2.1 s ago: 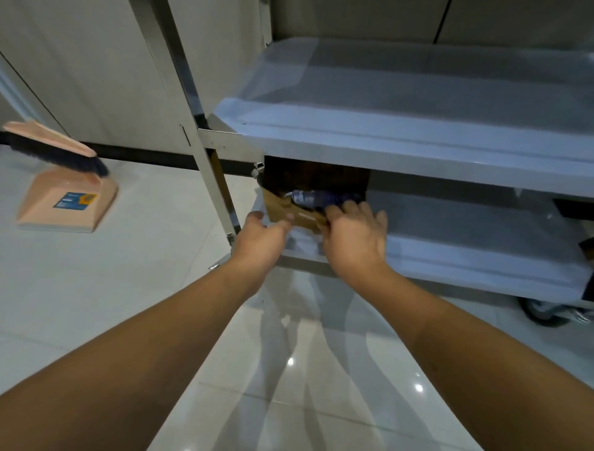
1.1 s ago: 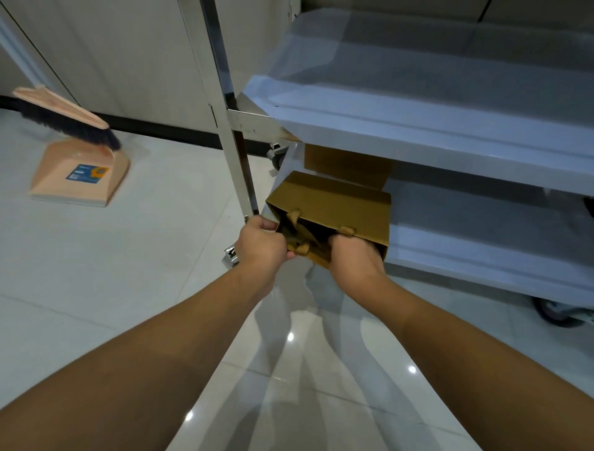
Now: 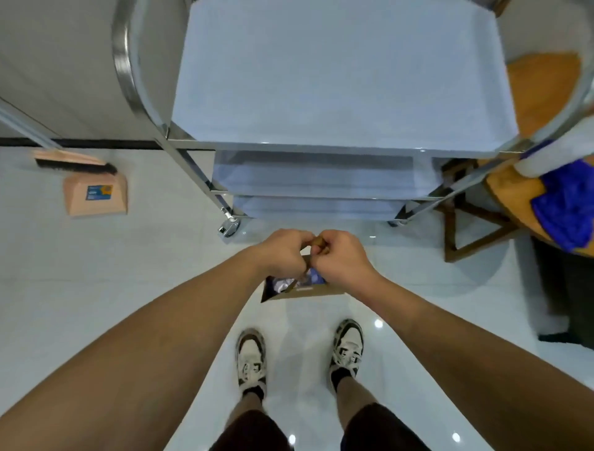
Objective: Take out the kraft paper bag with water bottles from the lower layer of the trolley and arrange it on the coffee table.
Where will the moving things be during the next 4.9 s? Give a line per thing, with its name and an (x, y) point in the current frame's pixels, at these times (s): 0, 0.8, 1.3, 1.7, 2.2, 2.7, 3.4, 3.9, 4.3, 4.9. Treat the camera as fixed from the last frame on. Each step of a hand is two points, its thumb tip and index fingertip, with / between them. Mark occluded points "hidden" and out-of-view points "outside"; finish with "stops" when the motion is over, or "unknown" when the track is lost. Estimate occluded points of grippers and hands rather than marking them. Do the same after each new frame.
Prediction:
kraft paper bag with water bottle: (299, 285) hidden hidden hidden hidden hidden outside hidden outside hidden

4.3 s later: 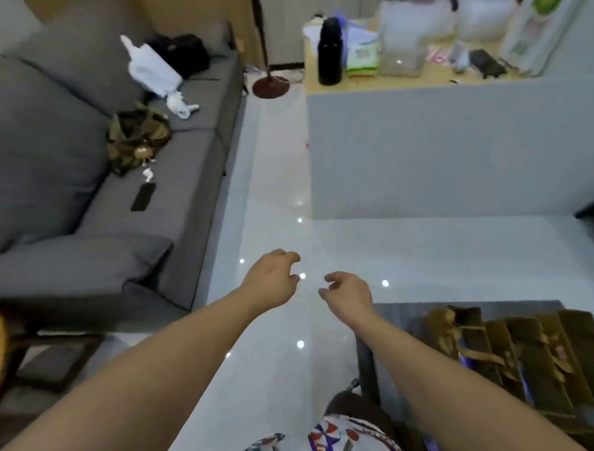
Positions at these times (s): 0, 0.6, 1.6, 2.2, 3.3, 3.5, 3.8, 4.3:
left hand: (296, 271)/(296, 252) outside outside outside outside outside outside outside
right hand: (322, 289)/(325, 277) outside outside outside outside outside outside outside

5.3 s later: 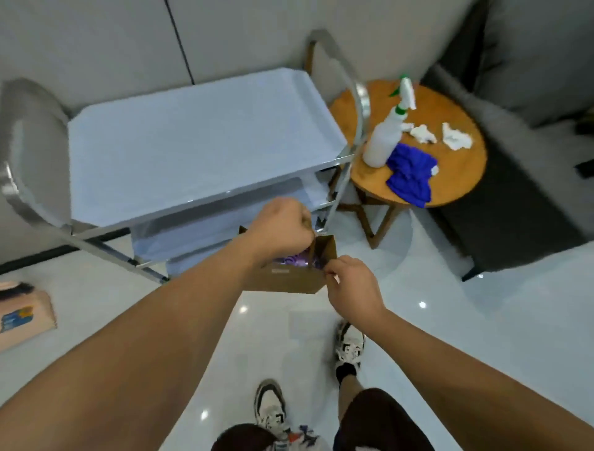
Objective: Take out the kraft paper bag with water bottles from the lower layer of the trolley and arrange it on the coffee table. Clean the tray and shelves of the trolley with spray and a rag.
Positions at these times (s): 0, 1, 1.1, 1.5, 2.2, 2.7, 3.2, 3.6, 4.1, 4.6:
kraft paper bag with water bottle: (288, 268) outside outside outside outside outside outside hidden hidden hidden
left hand: (299, 232)/(295, 242) outside outside outside outside outside outside outside (568, 183)/(543, 165) (451, 141)/(428, 134)
right hand: (332, 278)/(324, 275) outside outside outside outside outside outside outside outside/(588, 181) (467, 139)/(456, 122)

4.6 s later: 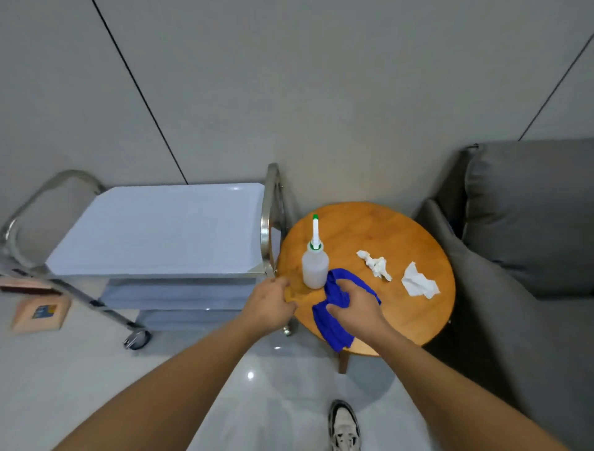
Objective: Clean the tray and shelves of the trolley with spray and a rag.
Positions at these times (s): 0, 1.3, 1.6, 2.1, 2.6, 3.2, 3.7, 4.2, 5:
white spray bottle with green nozzle: (315, 259) (286, 278) (251, 289) (238, 296) (236, 297) (191, 303) (126, 303) (115, 303) (217, 311)
left hand: (299, 301)/(291, 284) (223, 269)/(219, 251) (177, 276)/(174, 260) (171, 249)/(171, 237) (181, 243)/(180, 235) (126, 249)/(130, 243) (68, 258)/(72, 254) (50, 277)/(57, 271) (156, 269)/(163, 258)
right hand: (330, 304)/(339, 279) (255, 211)/(261, 223) (212, 226)/(213, 232) (205, 230)/(207, 237) (211, 226)/(213, 240) (153, 234)/(157, 251) (80, 236)/(81, 251) (55, 243)/(60, 259) (181, 236)/(186, 256)

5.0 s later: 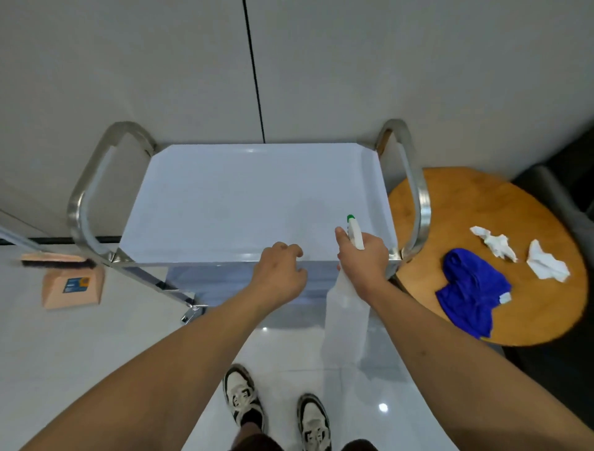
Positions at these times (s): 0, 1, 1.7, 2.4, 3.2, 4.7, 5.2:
white spray bottle with green nozzle: (348, 305) (330, 334) (309, 330) (259, 330) (241, 336) (325, 347) (321, 334)
left hand: (302, 265)/(299, 249) (311, 307)/(310, 295) (287, 295)/(288, 285) (234, 298)/(234, 286) (223, 306)/(222, 302) (309, 317)/(310, 308) (302, 313)/(303, 307)
right hand: (338, 224)/(340, 248) (329, 292)/(328, 298) (306, 288)/(308, 296) (248, 291)/(249, 298) (219, 298)/(226, 305) (323, 310)/(324, 317) (318, 294)/(320, 303)

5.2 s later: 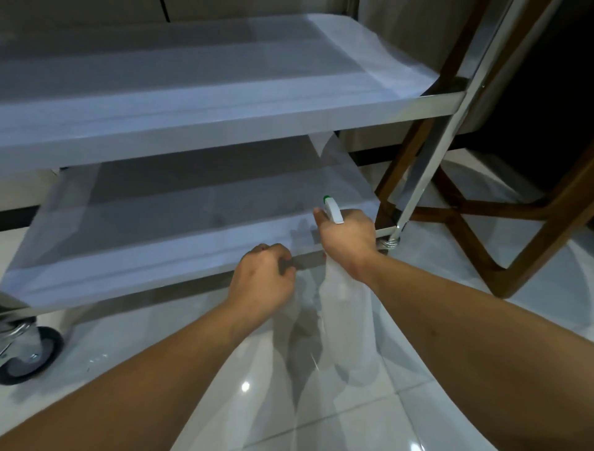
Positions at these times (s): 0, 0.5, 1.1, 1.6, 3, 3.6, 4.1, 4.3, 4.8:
white spray bottle with green nozzle: (346, 302) (267, 307) (158, 341) (166, 339) (400, 306) hidden hidden hidden outside
left hand: (288, 263)/(288, 252) (215, 274)/(216, 260) (83, 318)/(89, 306) (116, 305)/(128, 303) (338, 268)/(340, 254) unknown
right hand: (317, 204)/(325, 230) (219, 215)/(234, 240) (69, 269)/(100, 290) (91, 260)/(115, 281) (357, 217)/(368, 241) unknown

